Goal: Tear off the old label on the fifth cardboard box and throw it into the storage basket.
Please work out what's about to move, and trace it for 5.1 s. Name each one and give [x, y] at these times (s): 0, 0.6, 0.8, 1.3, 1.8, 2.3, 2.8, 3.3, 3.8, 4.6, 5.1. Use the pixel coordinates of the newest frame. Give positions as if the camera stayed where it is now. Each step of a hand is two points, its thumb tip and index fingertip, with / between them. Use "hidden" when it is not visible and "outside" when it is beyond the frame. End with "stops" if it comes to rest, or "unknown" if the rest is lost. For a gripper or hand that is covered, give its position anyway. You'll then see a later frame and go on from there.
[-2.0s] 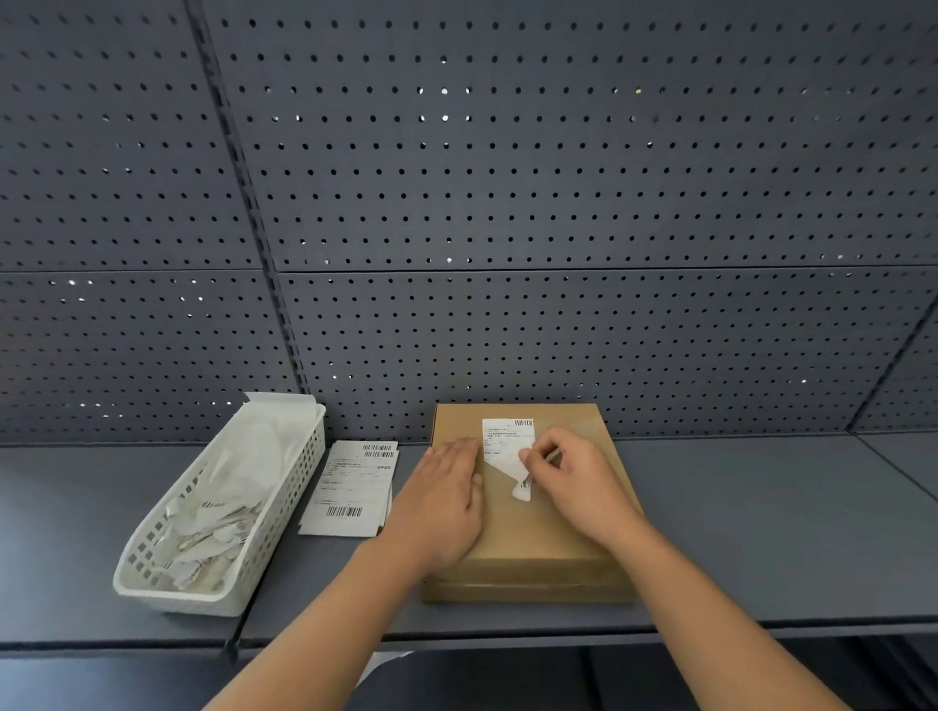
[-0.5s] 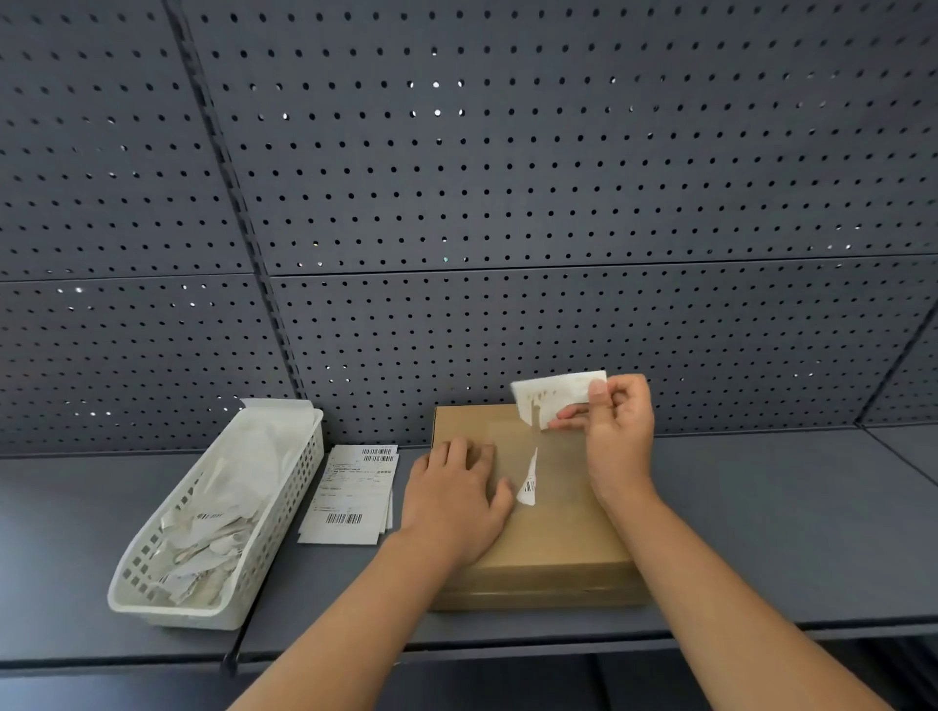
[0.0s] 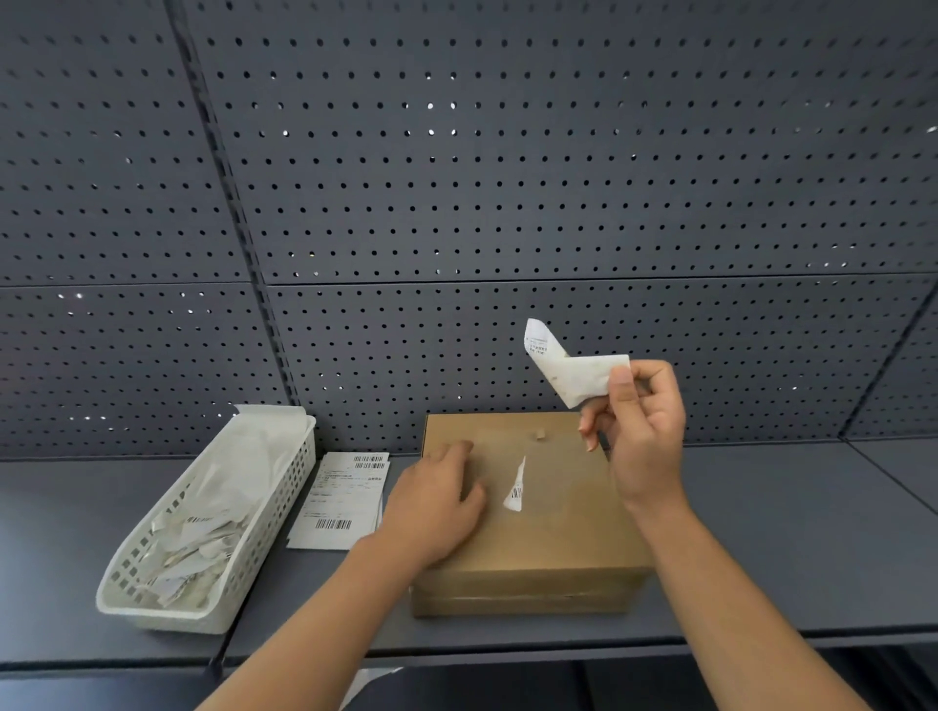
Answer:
torn old shipping label: [572, 372] [505, 407] [494, 409] [474, 409] [398, 435] [287, 422] [245, 485] hidden hidden [234, 485] [234, 485]
left hand: [482, 471]/[471, 442] [504, 429]/[494, 388] [484, 421]/[467, 399] [483, 440]/[493, 419] [397, 436]/[404, 448] [270, 418]/[257, 421] [225, 490]/[234, 478] [216, 499]/[215, 478] [247, 467]/[250, 474] [478, 500]/[492, 478] [473, 496]/[491, 475]
right hand: [620, 369]/[613, 383] [568, 397]/[564, 415] [566, 405]/[560, 416] [489, 438]/[482, 428] [507, 463]/[469, 459] [481, 481]/[458, 481] [469, 484]/[454, 487] [496, 482]/[481, 484] [520, 495]/[511, 490] [513, 496]/[518, 498] [519, 506]/[514, 500]

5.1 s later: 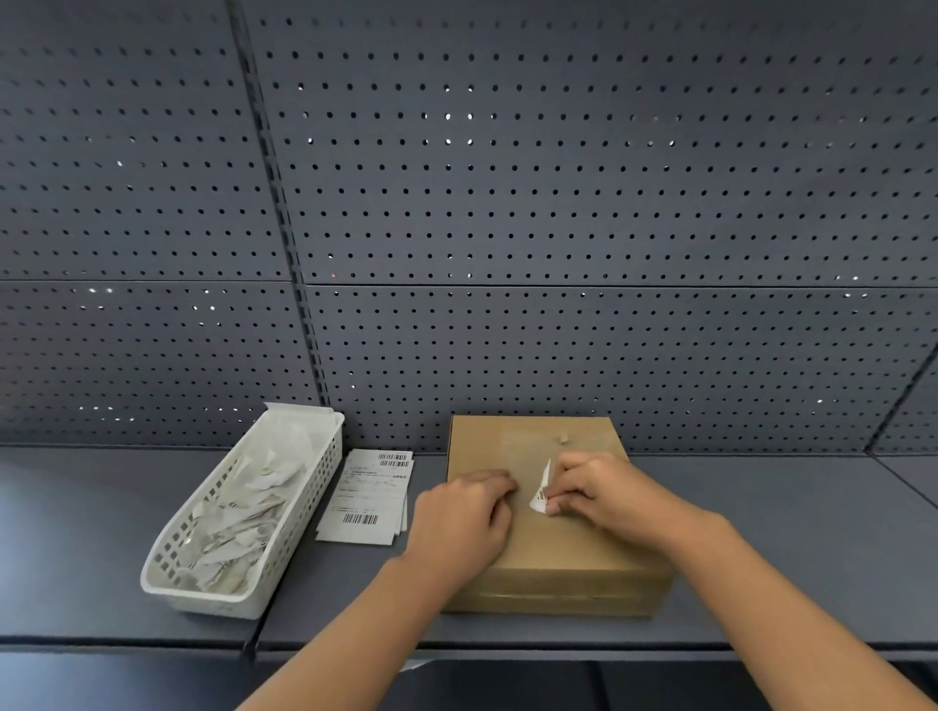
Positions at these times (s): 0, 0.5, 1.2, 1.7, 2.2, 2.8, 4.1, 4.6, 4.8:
small white label scrap: [541, 494] [540, 493] [537, 494] [540, 496] [535, 502] [556, 462] [544, 423] [429, 419] [366, 417]
left hand: [501, 494]/[517, 475] [503, 493]/[517, 475] [503, 493]/[517, 474] [504, 493]/[519, 475] [503, 496]/[518, 478] [505, 488]/[517, 473] [529, 445]/[532, 429] [421, 436]/[423, 433] [362, 432]/[365, 427]
right hand: [545, 506]/[540, 500] [541, 501]/[542, 503] [541, 499]/[548, 502] [545, 482]/[543, 490] [532, 494]/[545, 498] [577, 427]/[575, 449] [537, 431]/[544, 419] [495, 472]/[486, 469] [478, 492]/[469, 471]

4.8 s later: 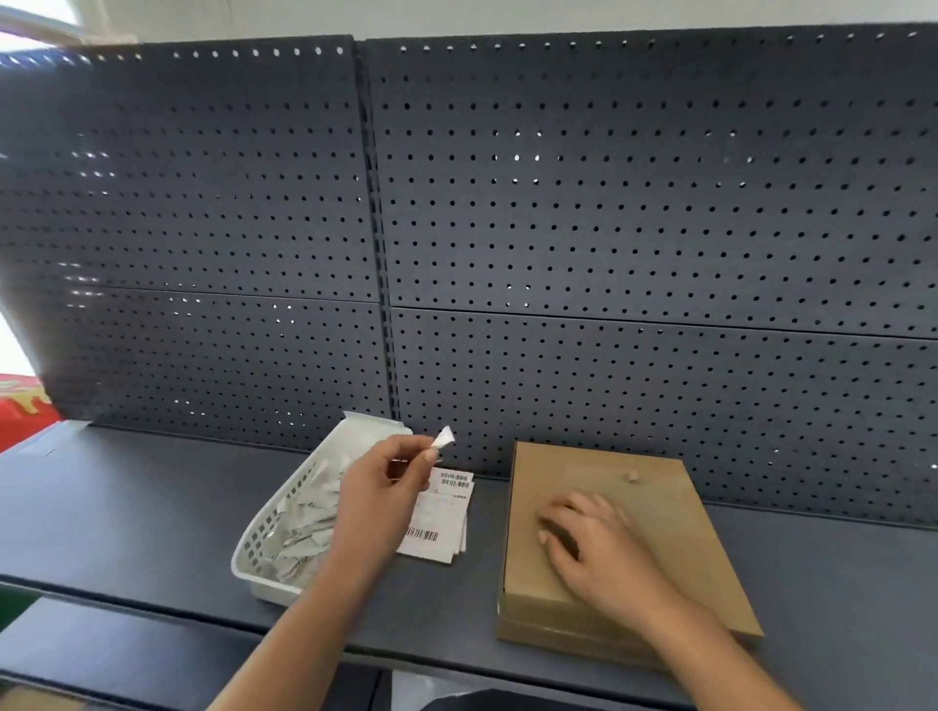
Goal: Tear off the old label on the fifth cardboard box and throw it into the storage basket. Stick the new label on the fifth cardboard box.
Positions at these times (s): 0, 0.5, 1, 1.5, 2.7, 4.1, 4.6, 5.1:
new white shipping label: [438, 515] [438, 515] [438, 515] [438, 515] [431, 511] [579, 402] [582, 400] [586, 411]
left hand: [432, 451]/[435, 446] [329, 502]/[338, 515] [327, 499]/[342, 502] [320, 486]/[327, 478] [447, 563]/[437, 536] [572, 466]/[579, 427] [581, 473]/[595, 434] [583, 478]/[592, 440]
right hand: [540, 524]/[531, 502] [530, 512]/[527, 509] [535, 514]/[534, 514] [534, 514]/[530, 511] [541, 513]/[532, 510] [589, 464]/[581, 433] [608, 462]/[601, 433] [597, 456]/[600, 423]

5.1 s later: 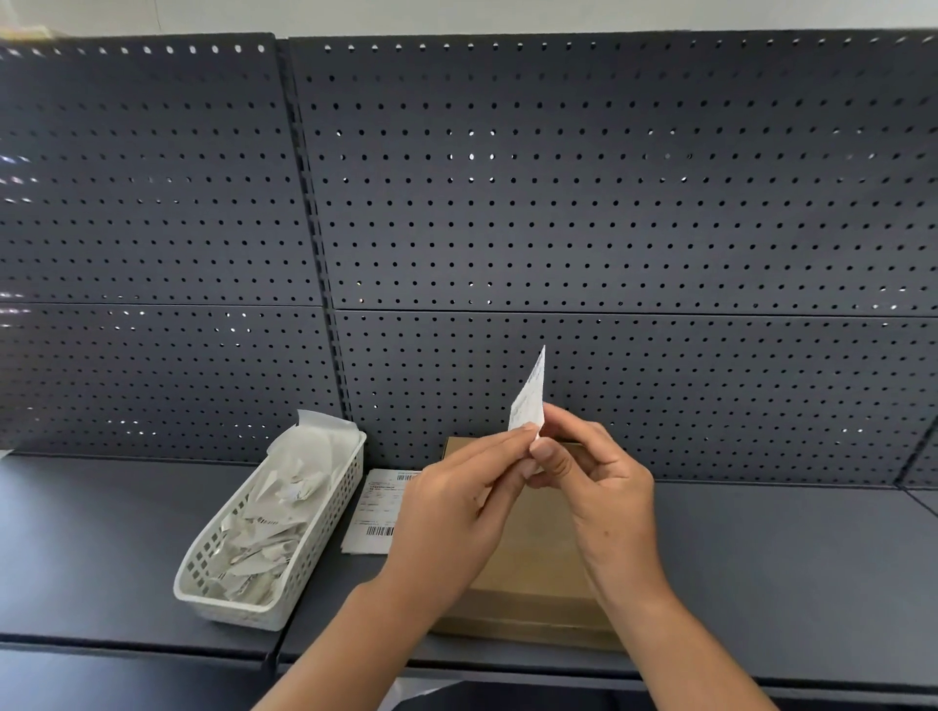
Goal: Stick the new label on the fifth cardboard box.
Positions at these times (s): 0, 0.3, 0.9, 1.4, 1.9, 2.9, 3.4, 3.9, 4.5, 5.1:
new white shipping label: [529, 399] [527, 404] [527, 400] [510, 423] [499, 454] [490, 447] [425, 438] [284, 422] [132, 442] [115, 424]
translucent label backing sheet: hidden hidden hidden hidden [554, 403] [570, 461] [619, 431] [495, 423] [277, 455] [297, 487]
left hand: [527, 463]/[534, 426] [522, 460]/[532, 424] [519, 457]/[533, 424] [517, 451]/[529, 447] [449, 442]/[468, 448] [469, 452]/[469, 440] [395, 447]/[395, 440] [250, 448]/[252, 435] [76, 469]/[87, 462] [67, 446]/[76, 436]
right hand: [539, 441]/[541, 410] [542, 443]/[543, 409] [535, 439]/[536, 416] [525, 451]/[527, 453] [553, 457]/[560, 450] [593, 454]/[589, 448] [666, 425]/[660, 412] [510, 414]/[498, 400] [253, 487]/[263, 497] [239, 548]/[249, 543]

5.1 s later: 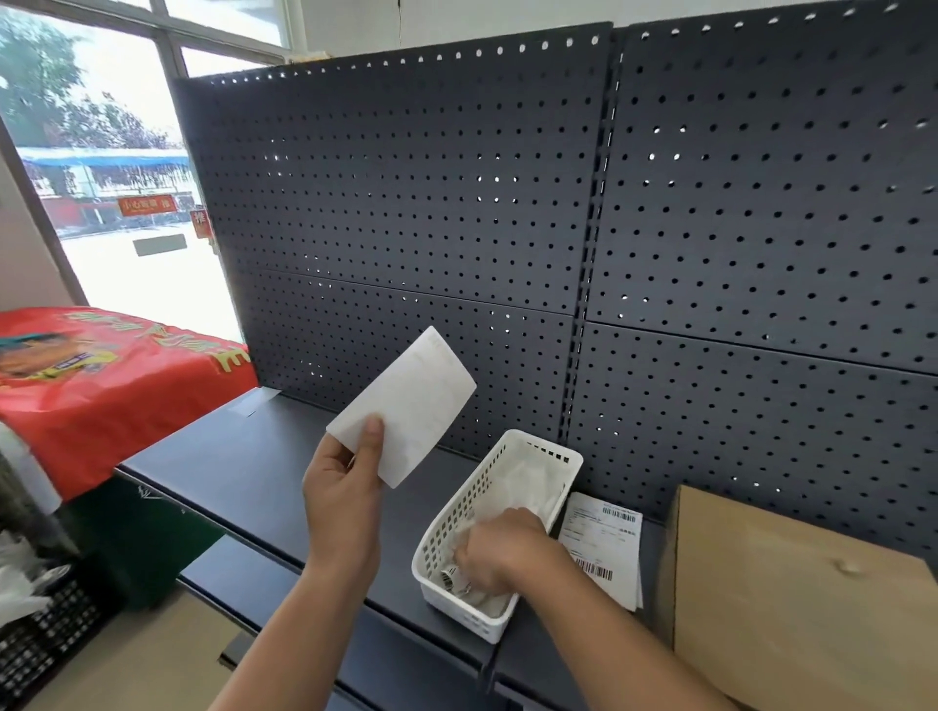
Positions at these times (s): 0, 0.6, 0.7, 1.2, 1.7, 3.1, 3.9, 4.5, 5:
new white shipping label: [402, 406] [411, 408] [424, 412] [615, 449] [792, 487] [907, 536] [861, 594] stops
left hand: [372, 420]/[375, 411] [380, 425]/[386, 420] [395, 428]/[399, 424] [600, 465]/[600, 470] [787, 561]/[793, 541] [845, 552]/[813, 507] [812, 612]/[801, 549] [804, 616]/[799, 558] [803, 618]/[790, 547]
right hand: [469, 546]/[468, 539] [473, 496]/[495, 517] [508, 478]/[508, 498] [668, 425]/[630, 451] [821, 473]/[815, 530] outside [895, 654]/outside [884, 656]/outside [882, 665]/outside

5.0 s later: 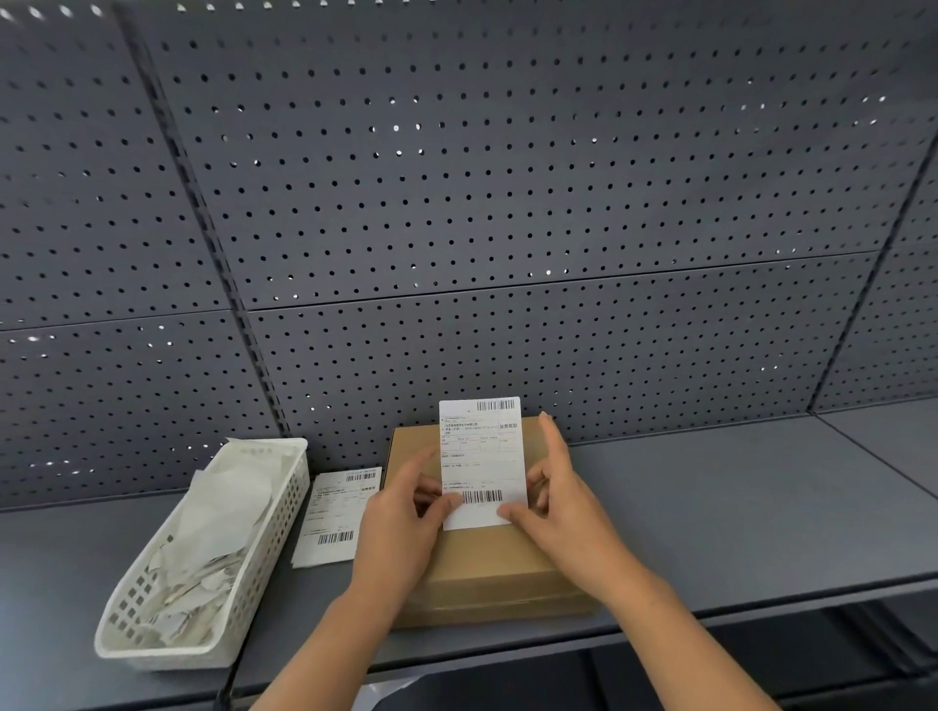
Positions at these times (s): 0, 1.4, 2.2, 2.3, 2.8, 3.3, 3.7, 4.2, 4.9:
new white shipping label: [482, 463] [485, 461] [476, 471] [479, 471] [476, 475] [478, 477] stops
left hand: [460, 496]/[443, 447] [476, 510]/[451, 448] [458, 507]/[443, 454] [458, 506]/[445, 461] [466, 474]/[444, 449] [448, 470]/[433, 441] [451, 459]/[434, 461] [453, 461]/[427, 459] [462, 440]/[426, 445]
right hand: [501, 503]/[546, 408] [495, 503]/[535, 412] [500, 493]/[511, 415] [493, 480]/[506, 421] [468, 477]/[503, 421] [503, 473]/[512, 423] [484, 454]/[513, 440] [494, 451]/[518, 435] [484, 428]/[523, 430]

